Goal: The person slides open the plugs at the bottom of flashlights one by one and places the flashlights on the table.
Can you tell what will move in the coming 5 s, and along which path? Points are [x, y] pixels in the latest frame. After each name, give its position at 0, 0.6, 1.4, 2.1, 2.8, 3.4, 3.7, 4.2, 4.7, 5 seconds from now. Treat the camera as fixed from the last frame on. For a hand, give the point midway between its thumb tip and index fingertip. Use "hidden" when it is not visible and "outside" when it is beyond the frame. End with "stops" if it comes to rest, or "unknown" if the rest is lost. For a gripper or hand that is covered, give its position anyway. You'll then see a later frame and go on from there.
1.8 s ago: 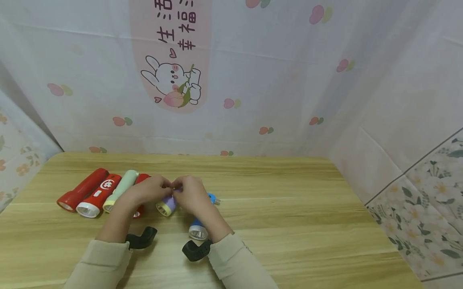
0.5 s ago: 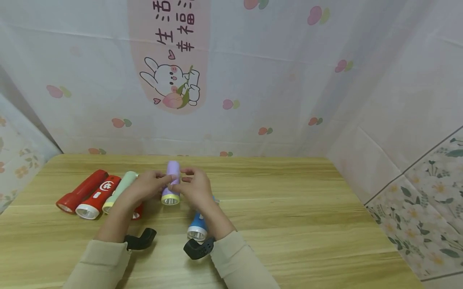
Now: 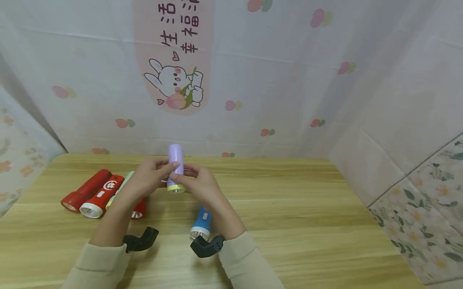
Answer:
purple flashlight with yellow rim: [176, 169] [194, 174] [208, 181] [216, 182] [215, 187] [217, 188] [217, 190] stops
left hand: [179, 163] [197, 169] [209, 168] [217, 176] [211, 169] [211, 173] [210, 177] [211, 179] [212, 179] [216, 177]
right hand: [177, 170] [193, 176] [206, 188] [209, 191] [207, 198] [210, 194] [210, 195] [211, 198] [211, 200] [212, 207]

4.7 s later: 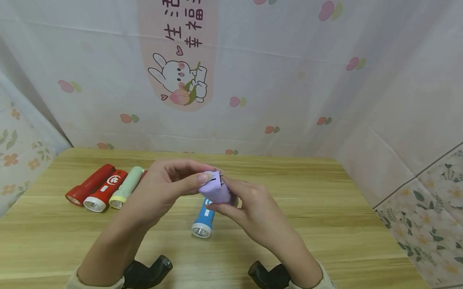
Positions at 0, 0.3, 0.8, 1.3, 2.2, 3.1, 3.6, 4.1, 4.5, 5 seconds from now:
purple flashlight with yellow rim: [218, 190] [218, 190] [218, 191] [218, 194] [217, 196] [216, 199] [216, 200] [216, 201] [217, 199] [222, 198]
left hand: [215, 176] [218, 174] [217, 175] [217, 178] [218, 182] [217, 186] [217, 187] [218, 188] [218, 181] [227, 181]
right hand: [213, 197] [214, 205] [215, 208] [215, 209] [216, 213] [214, 214] [213, 214] [212, 214] [215, 213] [216, 208]

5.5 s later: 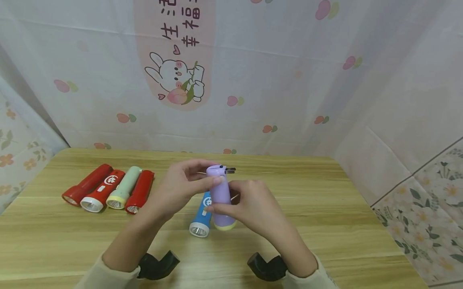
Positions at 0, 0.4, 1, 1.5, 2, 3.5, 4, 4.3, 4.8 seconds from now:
purple flashlight with yellow rim: [221, 197] [227, 204] [227, 210] [229, 217] [227, 222] [216, 213] [214, 209] stops
blue flashlight with white rim: [203, 214] [203, 214] [203, 214] [203, 214] [203, 226] [196, 206] [194, 210] [193, 212] [190, 204]
left hand: [222, 173] [231, 180] [228, 189] [229, 195] [230, 208] [219, 200] [215, 199] [212, 191] [190, 174]
right hand: [215, 205] [224, 210] [225, 217] [230, 217] [230, 221] [220, 213] [220, 207] [217, 206] [215, 207]

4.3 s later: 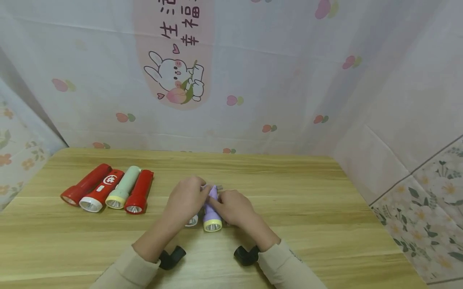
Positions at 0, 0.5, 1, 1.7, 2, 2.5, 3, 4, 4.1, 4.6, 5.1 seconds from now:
short all-red flashlight: [140, 192] [140, 192] [140, 192] [140, 192] [140, 192] [140, 192] [140, 192] [144, 192] [143, 192] [146, 189] [149, 176]
left hand: [212, 190] [189, 174] [162, 169] [145, 168] [144, 168] [144, 175] [142, 174] [150, 183] [151, 185] [150, 184] [155, 165]
right hand: [217, 206] [215, 207] [218, 205] [199, 191] [175, 196] [151, 196] [143, 200] [144, 202] [143, 202] [142, 198] [150, 177]

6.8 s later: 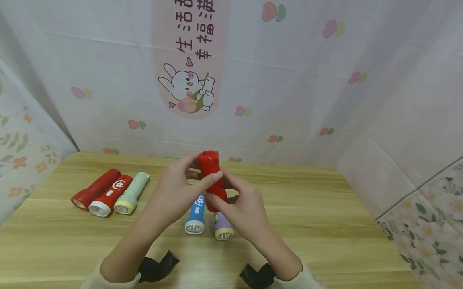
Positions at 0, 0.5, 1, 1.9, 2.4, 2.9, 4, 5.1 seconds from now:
short all-red flashlight: [213, 181] [226, 186] [232, 188] [233, 192] [232, 194] [233, 196] [231, 200] [230, 200]
left hand: [216, 167] [227, 174] [234, 180] [224, 174] [225, 179] [226, 182] [226, 186] [225, 187]
right hand: [209, 184] [224, 191] [228, 196] [229, 199] [228, 203] [229, 203] [227, 207] [228, 208]

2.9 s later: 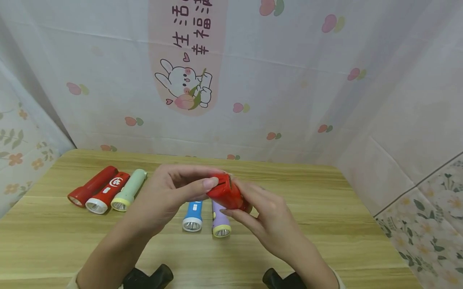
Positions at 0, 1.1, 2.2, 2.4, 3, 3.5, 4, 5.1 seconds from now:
short all-red flashlight: [229, 193] [228, 197] [226, 197] [226, 198] [226, 200] [226, 200] [226, 202] [223, 206]
left hand: [222, 179] [222, 183] [221, 184] [221, 184] [222, 187] [222, 186] [223, 188] [223, 192]
right hand: [226, 200] [224, 204] [225, 205] [224, 207] [223, 210] [224, 207] [223, 215] [222, 223]

